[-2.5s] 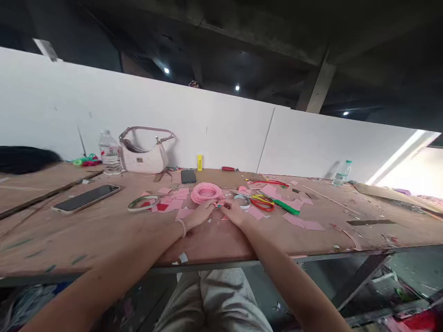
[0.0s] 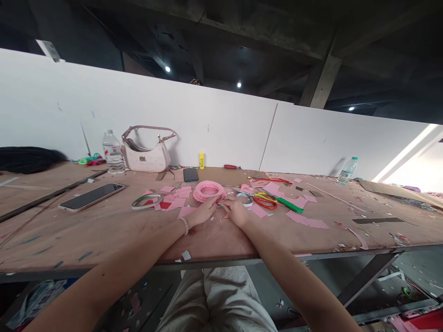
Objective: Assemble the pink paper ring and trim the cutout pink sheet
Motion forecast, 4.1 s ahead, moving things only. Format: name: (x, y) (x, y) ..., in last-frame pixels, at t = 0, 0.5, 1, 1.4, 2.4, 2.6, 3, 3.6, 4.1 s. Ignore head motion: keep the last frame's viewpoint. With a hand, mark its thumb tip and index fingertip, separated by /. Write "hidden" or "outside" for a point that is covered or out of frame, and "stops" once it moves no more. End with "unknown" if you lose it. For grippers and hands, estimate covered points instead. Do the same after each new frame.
left hand: (223, 202)/(227, 200) (224, 204)/(227, 201) (223, 204)/(226, 200) (221, 204)/(224, 199) (215, 206)/(221, 204) (216, 205)/(219, 207) (216, 204)/(218, 209) stops

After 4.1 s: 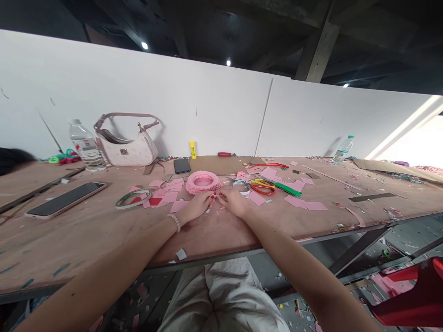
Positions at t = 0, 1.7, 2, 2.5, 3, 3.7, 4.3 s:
left hand: (213, 197)/(213, 203) (215, 194)/(215, 189) (216, 198)/(216, 196) (217, 197)/(217, 192) unknown

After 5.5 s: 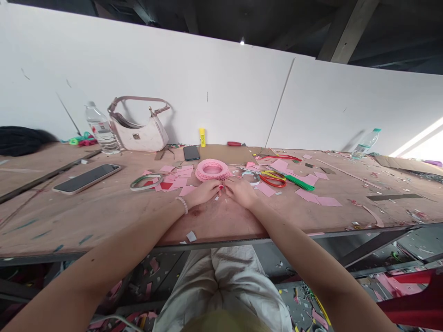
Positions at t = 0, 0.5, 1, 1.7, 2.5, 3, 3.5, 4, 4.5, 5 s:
left hand: (218, 188)/(220, 194) (220, 187)/(221, 193) (223, 184)/(219, 193) (225, 185)/(223, 192) (225, 184)/(223, 190) (226, 185)/(226, 192) (225, 182)/(225, 190) (219, 179)/(219, 183) (225, 187)/(218, 189) (224, 186)/(225, 186)

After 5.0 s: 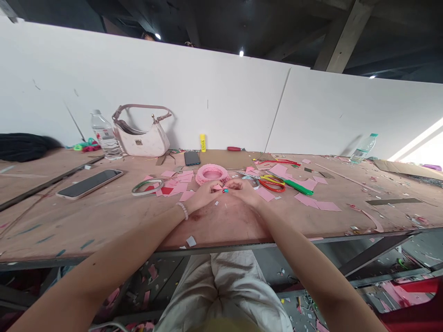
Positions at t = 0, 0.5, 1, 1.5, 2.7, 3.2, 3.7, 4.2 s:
right hand: (224, 190)/(224, 189) (232, 182)/(232, 182) (232, 177)/(230, 183) (227, 185)/(223, 186) (230, 187)/(231, 192) (230, 187)/(231, 193) (229, 188)/(227, 193) (230, 187)/(227, 189)

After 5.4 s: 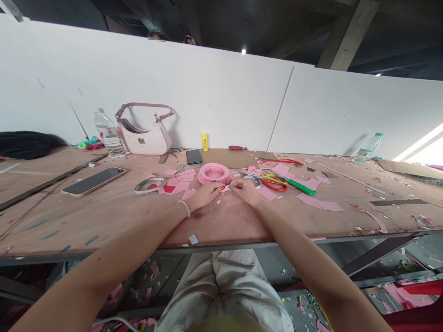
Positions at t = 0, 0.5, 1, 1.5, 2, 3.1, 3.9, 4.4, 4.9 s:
left hand: (221, 187)/(222, 196) (220, 186)/(224, 188) (218, 184)/(220, 188) (219, 186)/(222, 188) (220, 185)/(222, 187) (222, 188)/(230, 185) stops

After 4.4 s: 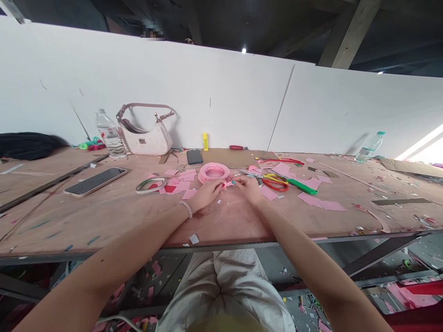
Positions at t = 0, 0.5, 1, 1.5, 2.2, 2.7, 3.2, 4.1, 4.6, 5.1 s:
right hand: (235, 182)/(230, 182) (232, 186)/(228, 188) (244, 184)/(233, 181) (238, 189)/(231, 183) (232, 188)/(226, 182) (235, 183)/(230, 180) (233, 182)/(228, 183) stops

